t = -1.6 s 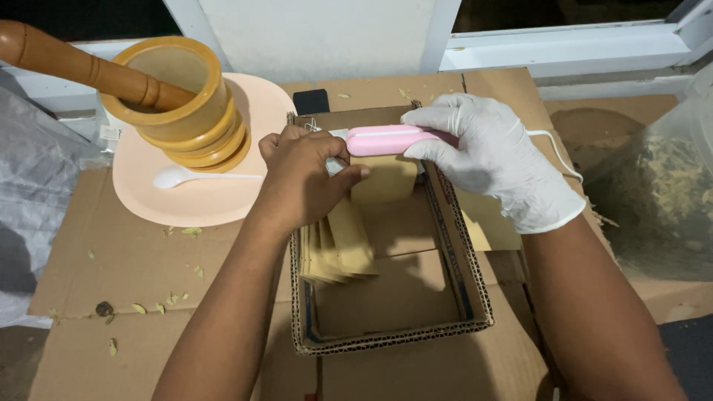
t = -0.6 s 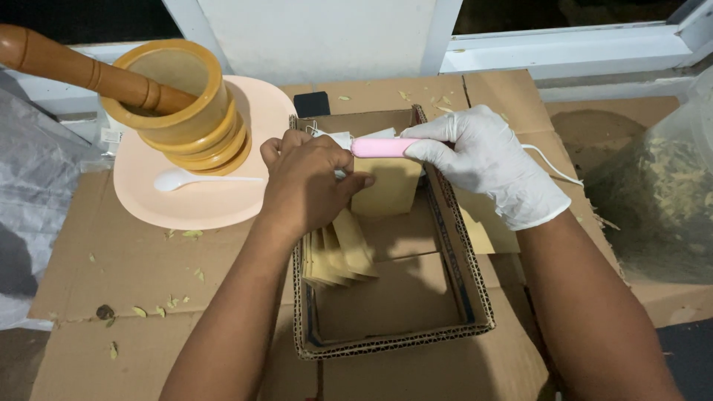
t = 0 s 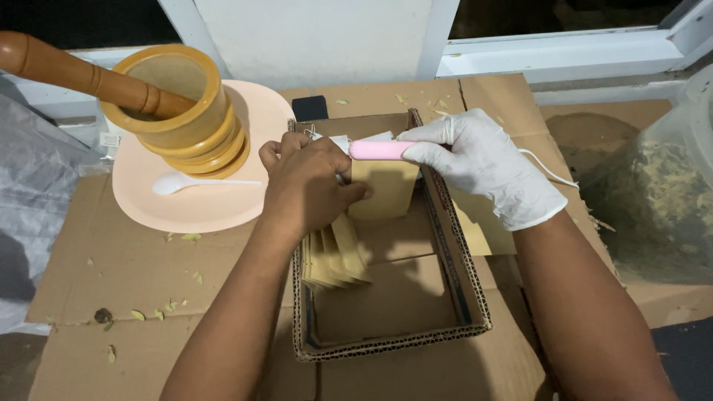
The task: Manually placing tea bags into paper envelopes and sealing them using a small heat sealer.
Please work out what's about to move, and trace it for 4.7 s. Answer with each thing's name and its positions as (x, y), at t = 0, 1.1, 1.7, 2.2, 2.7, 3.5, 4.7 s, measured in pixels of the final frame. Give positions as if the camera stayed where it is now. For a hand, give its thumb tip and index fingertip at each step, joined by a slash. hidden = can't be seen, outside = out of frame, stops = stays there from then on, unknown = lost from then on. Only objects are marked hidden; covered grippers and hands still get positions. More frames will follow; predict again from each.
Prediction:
left hand: (367, 191)/(347, 192) (373, 192)/(362, 178) (365, 192)/(358, 181) (366, 191)/(356, 177) (364, 189)/(360, 179) (364, 191)/(357, 183) (364, 190)/(355, 183)
right hand: (401, 152)/(392, 142) (398, 166)/(389, 153) stops

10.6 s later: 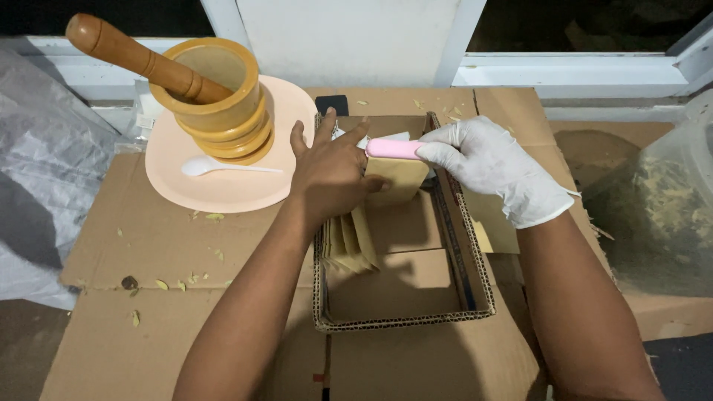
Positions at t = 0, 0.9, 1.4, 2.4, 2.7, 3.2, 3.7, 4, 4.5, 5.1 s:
pink mini heat sealer: (438, 150) (437, 149) (438, 151) (435, 150) (434, 151) (435, 151) (442, 145) (456, 135) (474, 133) (510, 174)
tan paper envelope: (396, 177) (396, 176) (395, 177) (396, 177) (396, 177) (396, 178) (398, 177) (396, 167) (402, 161) (402, 161)
left hand: (386, 183)/(371, 181) (382, 182)/(371, 181) (383, 183)/(370, 183) (385, 183)/(372, 186) (383, 184)/(370, 185) (386, 184)/(374, 172) (383, 172)/(373, 170) (381, 165)/(372, 171) (376, 157)/(366, 128) (443, 207)/(461, 143)
right hand: (418, 151)/(409, 154) (416, 148)/(407, 149) (417, 150)/(408, 154) (416, 149)/(409, 151) (417, 148)/(410, 154) (416, 150)/(407, 149) (416, 148)/(407, 134) (436, 146)/(429, 120) (448, 152)/(443, 125) (487, 193)/(492, 146)

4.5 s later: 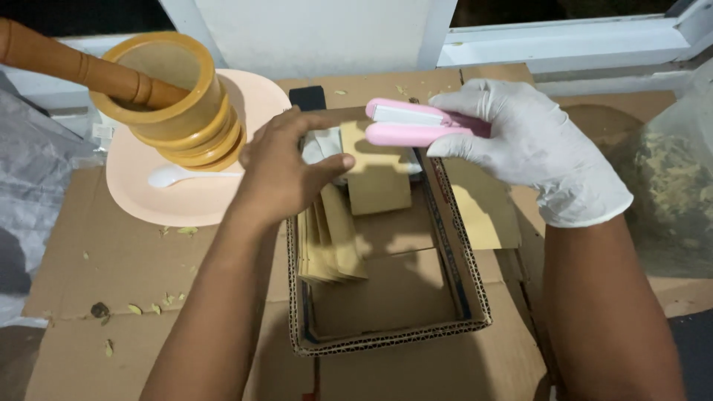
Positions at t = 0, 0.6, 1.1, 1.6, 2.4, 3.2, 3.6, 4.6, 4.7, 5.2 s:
pink mini heat sealer: (455, 127) (498, 169) (580, 186) (573, 200) (583, 197) (567, 207) stops
tan paper envelope: (375, 168) (375, 168) (375, 168) (375, 168) (375, 168) (375, 168) (381, 169) (387, 195) (388, 197) (381, 208)
left hand: (351, 159)/(339, 126) (426, 212)/(442, 139) (539, 223)/(553, 160) (556, 240)/(558, 163) (534, 189)/(548, 136) (376, 197)/(360, 123) (362, 175)/(358, 131) (374, 183)/(350, 160) (358, 174)/(348, 156) (374, 165)/(368, 166)
right hand: (427, 150)/(422, 118) (475, 192)/(477, 140) (533, 195)/(580, 201) (535, 194)/(580, 196) (535, 163)/(568, 155) (392, 192)/(396, 146) (383, 170)/(390, 143) (388, 184)/(387, 148) (388, 187)/(386, 148) (399, 179)/(382, 139)

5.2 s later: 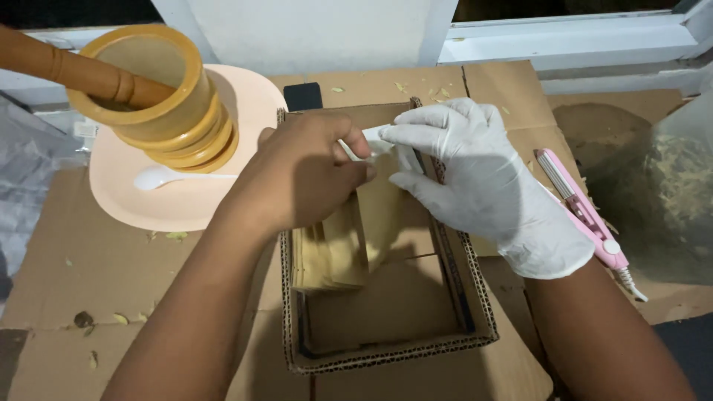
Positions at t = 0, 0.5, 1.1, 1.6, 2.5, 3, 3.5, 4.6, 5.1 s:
tan paper envelope: (379, 214) (371, 232) (351, 246) (352, 247) (342, 239) (340, 237) (350, 246) stops
white tea bag: hidden (371, 149) (371, 149) (371, 149) (371, 149) (371, 149) (371, 149) (401, 149) (400, 148)
left hand: (371, 168)/(365, 169) (355, 185)/(360, 180) (346, 179)/(337, 161) (320, 221)/(336, 188) (332, 250)/(326, 205) (335, 234)/(333, 195) (350, 188)/(348, 182) (393, 186)/(375, 158) (369, 149)/(373, 159)
right hand: (398, 182)/(380, 140) (381, 218)/(360, 157) (364, 238)/(359, 179) (375, 253)/(382, 239) (388, 250)/(372, 238) (391, 245)/(352, 242) (386, 201)/(356, 184) (414, 153)/(403, 139) (412, 153)/(398, 139)

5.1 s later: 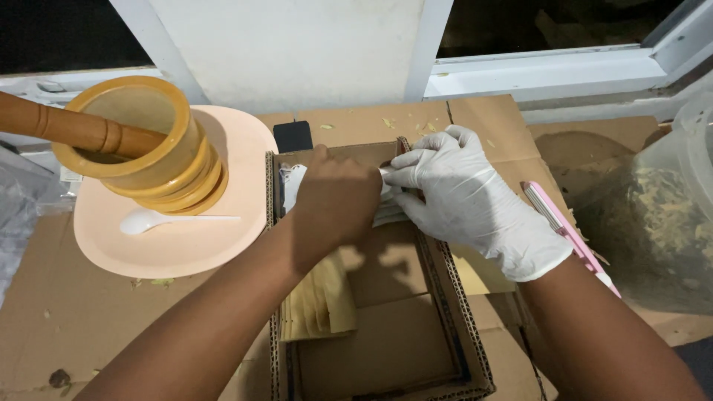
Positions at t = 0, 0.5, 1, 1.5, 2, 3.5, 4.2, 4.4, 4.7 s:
white tea bag: (385, 187) (381, 188) (378, 202) (373, 198) (372, 203) (381, 196) stops
left hand: (355, 186)/(360, 196) (369, 188)/(372, 198) (350, 221)/(354, 226) (348, 216)/(338, 221) (349, 215)/(332, 216) (427, 271)/(399, 185) (509, 272)/(508, 189) (537, 270)/(546, 189) (544, 272)/(542, 196)
right hand: (398, 192)/(384, 178) (393, 193)/(386, 161) (377, 200)/(362, 157) (390, 204)/(368, 159) (379, 206)/(371, 156) (410, 234)/(400, 194) (526, 226)/(523, 203) (555, 229)/(570, 217) (539, 252)/(560, 224)

